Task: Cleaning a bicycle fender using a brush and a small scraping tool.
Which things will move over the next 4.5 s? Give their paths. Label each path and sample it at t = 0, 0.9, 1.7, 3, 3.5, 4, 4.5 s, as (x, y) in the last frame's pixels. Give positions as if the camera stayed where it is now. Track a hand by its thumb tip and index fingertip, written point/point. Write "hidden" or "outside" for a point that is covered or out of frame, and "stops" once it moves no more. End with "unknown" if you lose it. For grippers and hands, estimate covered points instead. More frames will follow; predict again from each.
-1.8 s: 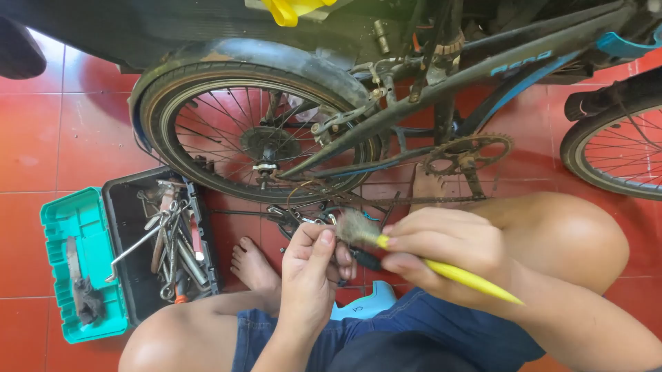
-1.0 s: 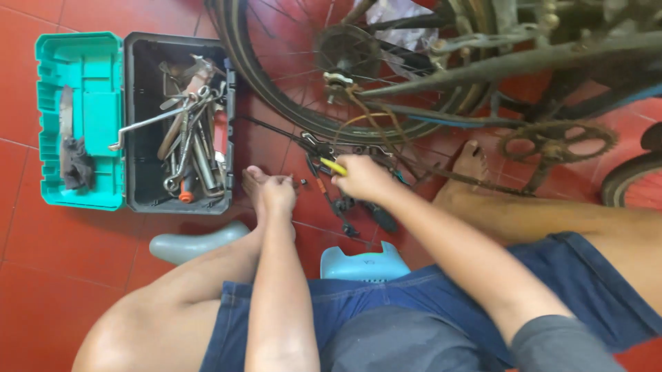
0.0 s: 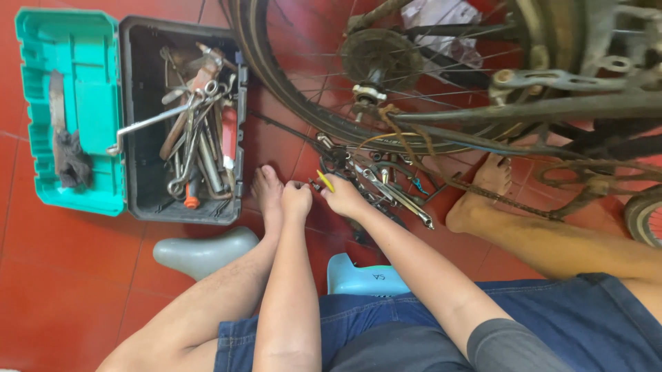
yellow-handled brush: (327, 183) outside outside outside outside outside outside
curved black bicycle fender: (598, 36) outside outside outside outside outside outside
left hand: (305, 186)/(304, 186) outside outside outside outside (69, 35)/outside (41, 11)/outside
right hand: (321, 190)/(319, 179) outside outside outside outside outside unknown

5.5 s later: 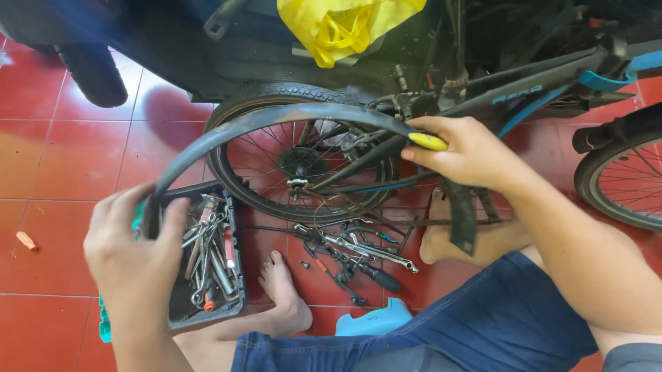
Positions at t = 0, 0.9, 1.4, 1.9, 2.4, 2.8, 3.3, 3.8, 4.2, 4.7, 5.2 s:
yellow-handled brush: (432, 143) (368, 232) (358, 227) (366, 254) (356, 265) (340, 271) (379, 206) (365, 224) (403, 213) (368, 238) (363, 243)
curved black bicycle fender: (300, 111) (206, 264) (188, 195) (295, 206) (287, 222) (270, 226) (222, 224) (264, 289) (225, 294) (229, 285) (239, 277)
left hand: (179, 201)/(156, 186) (124, 267)/(167, 228) (340, 234)/(332, 228) (350, 254)/(331, 227) (243, 261)/(245, 218) (280, 250)/(266, 228) (253, 279)/(231, 245) (320, 236)/(315, 241) (364, 223)/(357, 228) (342, 235)/(335, 229) (341, 236)/(336, 230)
right hand: (405, 155)/(406, 131) (323, 251)/(312, 220) (313, 272)/(293, 199) (340, 272)/(339, 231) (328, 288)/(331, 245) (311, 297)/(318, 252) (334, 216)/(332, 205) (355, 232)/(353, 227) (389, 222)/(390, 218) (361, 249)/(370, 243) (368, 253)/(370, 235)

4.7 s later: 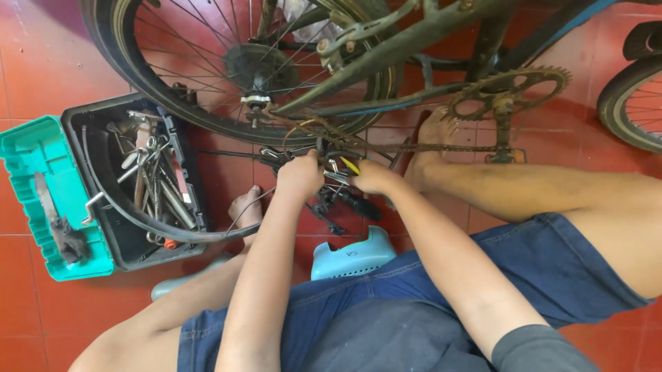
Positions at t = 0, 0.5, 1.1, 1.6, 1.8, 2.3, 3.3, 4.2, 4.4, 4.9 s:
yellow-handled brush: (352, 166) (346, 172) (366, 177) stops
curved black bicycle fender: (186, 237) (195, 230) (202, 231) (202, 231) (202, 231) (202, 231) (187, 260) (326, 223) (322, 235) (321, 205)
orange-handled screwdriver scraper: hidden hidden hidden hidden hidden hidden (351, 155) (433, 197) (398, 192) (513, 176)
left hand: (321, 169)/(313, 159) (320, 172)/(315, 165) (317, 221)/(311, 216) (313, 210)/(296, 203) (260, 185)/(260, 196) (318, 218)/(312, 219) (274, 252)/(279, 226) (400, 315)/(346, 252) (342, 264)/(337, 233) (347, 219)/(332, 194)
right hand: (344, 182)/(354, 173) (351, 186)/(355, 164) (349, 215)/(352, 208) (333, 212)/(336, 212) (330, 206)/(335, 211) (334, 212)/(338, 217) (350, 169)/(353, 168) (397, 281)/(368, 247) (361, 255)/(337, 219) (446, 218)/(464, 229)

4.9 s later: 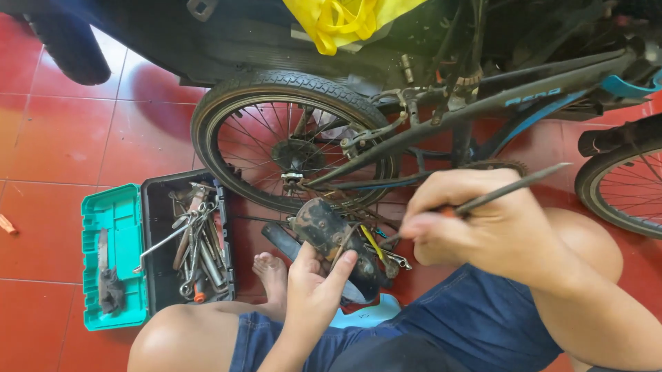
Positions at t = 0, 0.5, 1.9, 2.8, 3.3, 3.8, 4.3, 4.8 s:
curved black bicycle fender: (333, 246) (323, 243) (328, 234) (314, 231) (326, 233) (338, 238) stops
orange-handled screwdriver scraper: (450, 212) (406, 230) (400, 225) (387, 247) (395, 248) (391, 241) stops
left hand: (352, 253)/(341, 237) (346, 256)/(341, 242) (354, 244)/(348, 240) (344, 243)/(337, 249) (357, 244)/(349, 252) (367, 248)/(360, 247) (368, 244)/(361, 242) (371, 251)/(363, 247)
right hand: (402, 224)/(413, 232) (369, 241)/(380, 236) (404, 212)/(394, 207) (374, 243)/(381, 262) (385, 242)/(383, 263) (435, 258)/(415, 247) (398, 254)/(405, 258) (432, 254)/(401, 229)

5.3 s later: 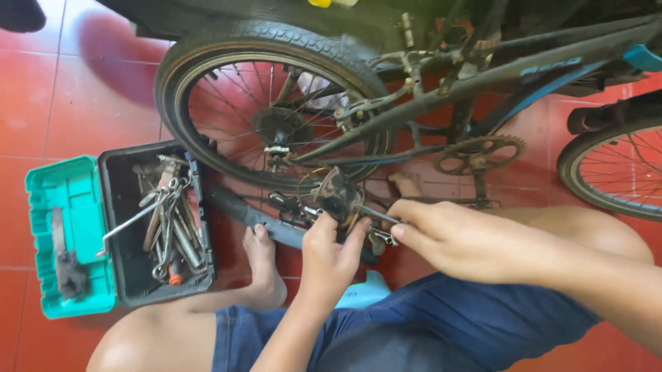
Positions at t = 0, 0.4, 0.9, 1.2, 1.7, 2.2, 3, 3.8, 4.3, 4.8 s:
curved black bicycle fender: (331, 207) (325, 210) (299, 213) (288, 208) (272, 217) (272, 226) (273, 223) (317, 254) (313, 247) (334, 247)
orange-handled screwdriver scraper: (401, 223) (427, 231) (423, 203) (409, 229) (394, 243) (385, 247) (385, 253) hidden hidden hidden
left hand: (364, 221)/(356, 219) (354, 221)/(348, 226) (319, 230)/(318, 218) (310, 221)/(302, 214) (293, 236)/(291, 232) (294, 240)/(285, 257) (283, 244)/(289, 225) (403, 275)/(395, 251) (402, 265)/(388, 246) (265, 223)/(254, 223)
right hand: (392, 229)/(397, 240) (421, 238)/(415, 247) (417, 229)/(392, 197) (398, 234)/(367, 221) (358, 252)/(356, 237) (350, 256)/(351, 241) (351, 266)/(352, 249) (381, 275)/(383, 239) (368, 241)/(382, 203) (410, 251)/(421, 217)

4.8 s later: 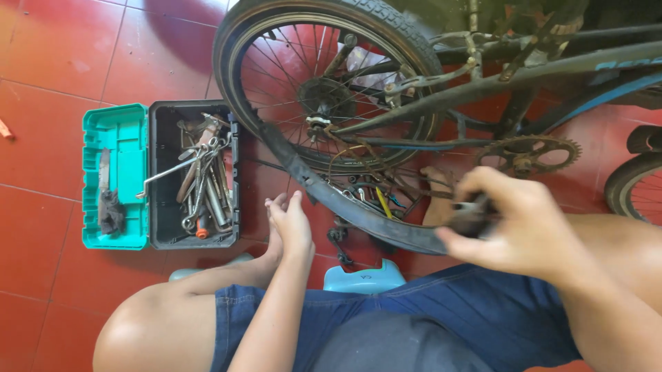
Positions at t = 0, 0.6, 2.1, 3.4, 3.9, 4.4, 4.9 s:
yellow-handled brush: (385, 205) (385, 205) (385, 205) (385, 205) (385, 205) (408, 182) (429, 162)
curved black bicycle fender: (367, 220) (320, 199) (263, 174) (318, 193) (318, 182) (337, 171) (337, 171)
left hand: (296, 194)/(285, 193) (250, 208)/(229, 174) (136, 157)/(140, 151) (267, 166)/(273, 167) (298, 183)/(282, 183) (375, 202)/(371, 205) (388, 203)/(383, 205)
right hand: (445, 236)/(462, 203) (609, 239)/(615, 196) (403, 251)/(400, 257) (355, 245)/(359, 235) (356, 260)/(358, 241) (390, 195)/(386, 202) (395, 204)/(395, 201)

